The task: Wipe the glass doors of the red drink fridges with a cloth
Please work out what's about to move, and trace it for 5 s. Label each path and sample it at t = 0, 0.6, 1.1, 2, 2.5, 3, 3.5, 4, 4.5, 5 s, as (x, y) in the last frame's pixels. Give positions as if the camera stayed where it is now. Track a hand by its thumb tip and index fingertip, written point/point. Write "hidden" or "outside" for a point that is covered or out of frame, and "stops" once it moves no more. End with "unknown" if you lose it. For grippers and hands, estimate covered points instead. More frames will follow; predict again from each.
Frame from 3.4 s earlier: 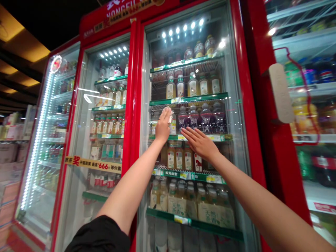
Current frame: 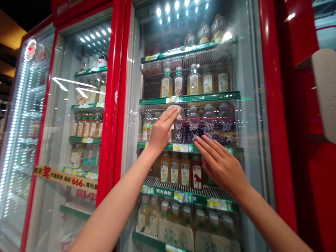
small white cloth: (175, 111) (188, 110) (191, 110) (190, 116) (191, 117) (199, 122) (208, 126) (221, 129) (234, 124) (245, 120)
left hand: (166, 126)/(184, 110) (177, 127)/(198, 108) (181, 127)/(202, 109) (181, 132)/(202, 115) (182, 133)/(205, 115) (188, 136)/(213, 120) (199, 138)/(221, 125) (211, 140)/(238, 127) (225, 135)/(249, 122) (241, 132)/(259, 119)
right hand: (204, 158)/(198, 143) (208, 160)/(209, 143) (209, 160)/(209, 143) (232, 162)/(233, 144) (232, 163)/(234, 145) (233, 163)/(235, 145) (245, 163)/(248, 145) (252, 164)/(260, 148) (252, 163)/(267, 145) (253, 163)/(268, 146)

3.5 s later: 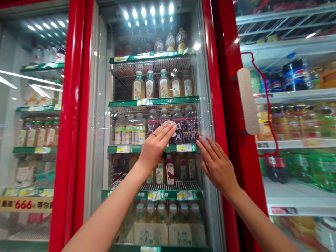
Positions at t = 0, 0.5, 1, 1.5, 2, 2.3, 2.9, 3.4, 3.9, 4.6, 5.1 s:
small white cloth: (170, 127) (181, 129) (191, 124) (200, 120) (212, 124) (217, 111) (222, 119) (222, 122) (218, 120) (212, 132) (208, 129)
left hand: (165, 138)/(179, 125) (175, 139)/(191, 127) (186, 134)/(201, 122) (197, 130)/(208, 119) (210, 132)/(219, 122) (213, 122)/(224, 112) (219, 131)/(229, 123) (221, 134)/(228, 126) (212, 134)/(224, 123) (204, 144)/(217, 134) (202, 144)/(214, 133)
right hand: (202, 156)/(199, 141) (206, 156)/(207, 143) (206, 155)/(211, 140) (207, 156)/(212, 141) (217, 163)/(219, 146) (219, 165)/(220, 147) (221, 170)/(221, 154) (221, 173)/(222, 157) (221, 173)/(222, 158) (215, 170)/(215, 154) (201, 169)/(210, 153)

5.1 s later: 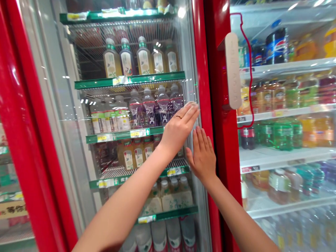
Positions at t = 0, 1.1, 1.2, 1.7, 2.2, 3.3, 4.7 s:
small white cloth: (193, 107) (167, 108) (164, 116) (159, 113) (151, 106) (137, 95) (114, 109)
left hand: (187, 123)/(200, 110) (162, 123)/(175, 108) (161, 130)/(172, 116) (156, 127)/(170, 111) (146, 122)/(161, 105) (132, 114)/(146, 97) (111, 125)/(121, 108)
right hand: (187, 147)/(195, 131) (166, 145)/(170, 129) (166, 145)/(169, 130) (167, 146)/(169, 129) (166, 146)/(169, 130) (150, 143)/(149, 125) (131, 140)/(120, 122)

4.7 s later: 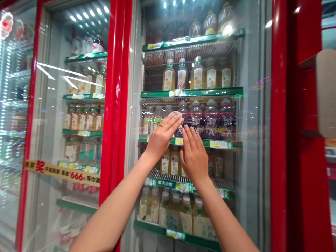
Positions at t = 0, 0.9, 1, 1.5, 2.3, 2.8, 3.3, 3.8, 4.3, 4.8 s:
small white cloth: (177, 117) (168, 109) (170, 115) (165, 111) (151, 115) (154, 118) (148, 118) (146, 120) (144, 122) (142, 122)
left hand: (169, 130)/(185, 117) (161, 123)/(176, 108) (162, 128)/(178, 115) (156, 125)/(171, 110) (147, 128)/(160, 113) (146, 132)/(161, 117) (142, 134)/(157, 118) (139, 133)/(153, 119) (137, 134)/(151, 120) (135, 136)/(148, 121)
right hand: (183, 146)/(186, 129) (176, 150)/(177, 133) (176, 150)/(177, 133) (176, 150)/(176, 133) (176, 150)/(176, 133) (176, 150)/(176, 133) (175, 150)/(176, 132) (160, 149)/(160, 131) (158, 150)/(156, 133) (158, 150)/(156, 133)

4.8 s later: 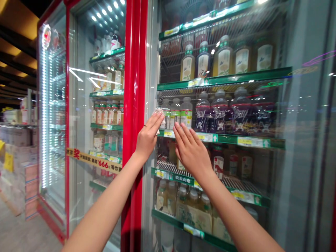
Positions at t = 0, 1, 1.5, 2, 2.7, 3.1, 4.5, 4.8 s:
small white cloth: (160, 115) (146, 113) (152, 122) (161, 130) (152, 120) (144, 123) (143, 120) (152, 121)
left hand: (153, 130)/(167, 113) (144, 122)/(153, 107) (153, 123)/(158, 114) (158, 124)/(159, 119) (139, 134)/(137, 118) (140, 135)/(136, 118) (138, 136)/(138, 120) (138, 137)/(138, 120)
right hand: (176, 145)/(176, 127) (177, 145)/(176, 127) (175, 141)/(175, 118) (164, 128)/(161, 117) (155, 129)/(147, 122) (147, 128)/(141, 125) (146, 123)/(140, 118) (155, 128)/(146, 123)

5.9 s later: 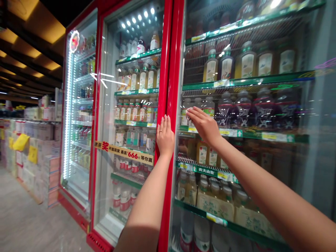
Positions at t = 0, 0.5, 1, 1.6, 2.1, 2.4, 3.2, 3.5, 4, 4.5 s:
small white cloth: (189, 114) (190, 117) (195, 117) (202, 116) (208, 118) (206, 125) (240, 114) (235, 117) (226, 124) (235, 126)
left hand: (169, 131)/(169, 116) (168, 131)/(169, 115) (169, 130)/(167, 115) (183, 136)/(189, 123) (187, 143)/(198, 132) (196, 153)/(208, 140) (207, 151)/(214, 136) unknown
right hand: (191, 120)/(183, 114) (194, 123)/(184, 117) (199, 123)/(189, 118) (205, 123)/(196, 116) (213, 127)/(202, 119) (214, 131)/(201, 125) (245, 123)/(230, 111) (240, 130)/(231, 113) (235, 134)/(225, 118) (246, 137)/(237, 123)

